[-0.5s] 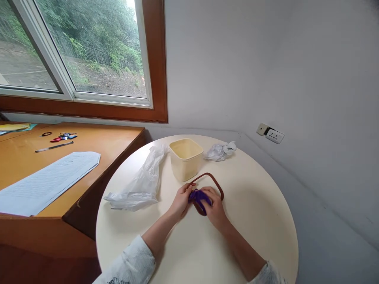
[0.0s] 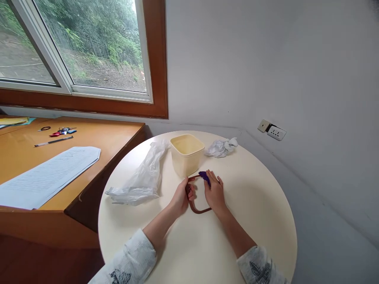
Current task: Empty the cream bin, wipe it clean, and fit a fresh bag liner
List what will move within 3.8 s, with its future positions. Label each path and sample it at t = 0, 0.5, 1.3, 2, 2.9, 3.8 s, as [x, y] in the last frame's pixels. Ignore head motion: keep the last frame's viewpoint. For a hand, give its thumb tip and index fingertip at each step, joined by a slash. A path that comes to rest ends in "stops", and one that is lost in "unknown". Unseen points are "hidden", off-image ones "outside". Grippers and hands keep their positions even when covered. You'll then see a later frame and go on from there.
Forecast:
purple cloth: [205, 177] [187, 187] [215, 206] [213, 183] [215, 188] [210, 195]
brown square bin rim: [201, 194] [206, 192] [203, 193] [204, 203] [199, 190] [196, 186]
left hand: [189, 175]/[196, 180] [186, 175]/[194, 180] [189, 178]/[192, 180] [192, 181]/[198, 184] [184, 176]/[187, 178] [179, 176]/[182, 177]
right hand: [207, 180]/[205, 170] [188, 194]/[181, 182] [216, 204]/[218, 211] [216, 177]/[211, 180] [217, 188]/[213, 184] [211, 194]/[206, 193]

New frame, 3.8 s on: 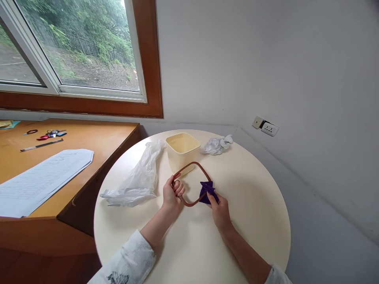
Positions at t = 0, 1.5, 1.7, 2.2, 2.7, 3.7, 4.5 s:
purple cloth: [207, 192] [231, 180] [225, 179] [225, 178] [229, 181] stops
brown square bin rim: [192, 184] [201, 183] [202, 181] [200, 177] [198, 187] [230, 176] [230, 183]
left hand: [175, 175]/[179, 176] [179, 176]/[176, 185] [179, 176]/[176, 185] [179, 175]/[175, 185] [182, 176]/[177, 186] [196, 184]/[191, 186] [190, 199]/[182, 203]
right hand: [208, 191]/[203, 191] [233, 172]/[230, 173] [224, 178]/[226, 169] [230, 177]/[227, 168] [216, 179]/[210, 178] [243, 177]/[241, 175] [241, 182]/[241, 181]

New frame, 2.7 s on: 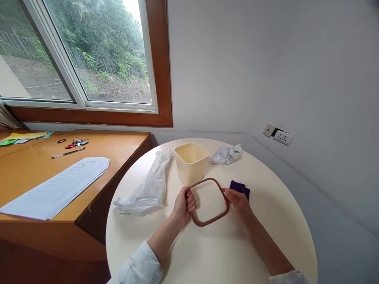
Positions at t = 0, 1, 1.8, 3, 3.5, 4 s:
brown square bin rim: [208, 202] [241, 189] [241, 196] [272, 232] stops
translucent white bag liner: [148, 189] [148, 189] [148, 189] [175, 225] [218, 206] [267, 185]
left hand: [190, 186]/[186, 197] [205, 196]/[200, 198] [199, 212]/[191, 216] [194, 217]/[199, 210] [200, 187]/[200, 181] [193, 175]/[187, 160]
right hand: [226, 192]/[220, 190] [255, 190]/[254, 188] [253, 195]/[253, 194] [190, 223]/[195, 194] unknown

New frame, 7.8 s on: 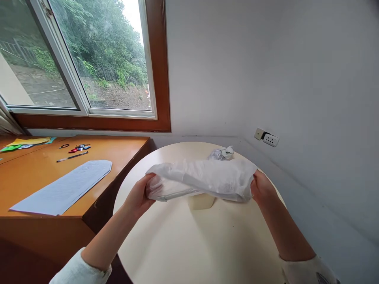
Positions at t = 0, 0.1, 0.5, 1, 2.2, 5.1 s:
translucent white bag liner: [201, 180] [200, 184] [197, 196] [204, 211] [196, 193] [190, 200]
right hand: [246, 166]/[236, 162] [246, 171]/[234, 169] [231, 186]/[226, 183] [229, 206]/[235, 176] [213, 165]/[212, 170] unknown

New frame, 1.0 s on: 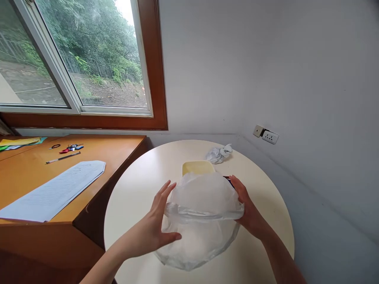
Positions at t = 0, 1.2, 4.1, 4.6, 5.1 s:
translucent white bag liner: [200, 219] [192, 195] [186, 205] [190, 206] [191, 201]
left hand: [178, 234]/[173, 184] [188, 172]/[186, 175] [200, 216]/[200, 220] [199, 216]/[197, 215] [199, 213]/[195, 218]
right hand: [227, 211]/[233, 178] [210, 165]/[210, 171] unknown

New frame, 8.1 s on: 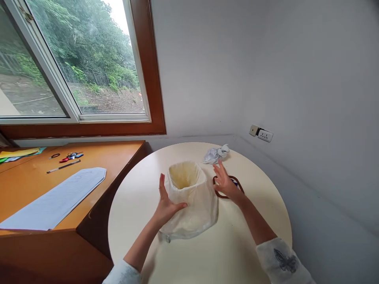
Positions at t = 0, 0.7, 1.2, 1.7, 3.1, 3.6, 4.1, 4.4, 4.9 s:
brown square bin rim: [229, 188] [227, 187] [226, 171] [180, 166] [174, 168] stops
translucent white bag liner: [191, 203] [173, 203] stops
left hand: [185, 202]/[160, 175] [178, 192]/[181, 190] [176, 187]/[181, 182] [174, 174]/[177, 168] [172, 162]/[175, 168] [173, 162]/[176, 168] [173, 161]/[176, 167] [175, 162]/[178, 166] [176, 162]/[180, 165]
right hand: [212, 184]/[217, 162] [232, 199]/[230, 199] [233, 184]/[232, 184] [194, 187]/[192, 188] [180, 185]/[179, 185] [180, 186]/[179, 186] [185, 184]/[183, 181] [195, 182]/[190, 176] [195, 186]/[190, 186]

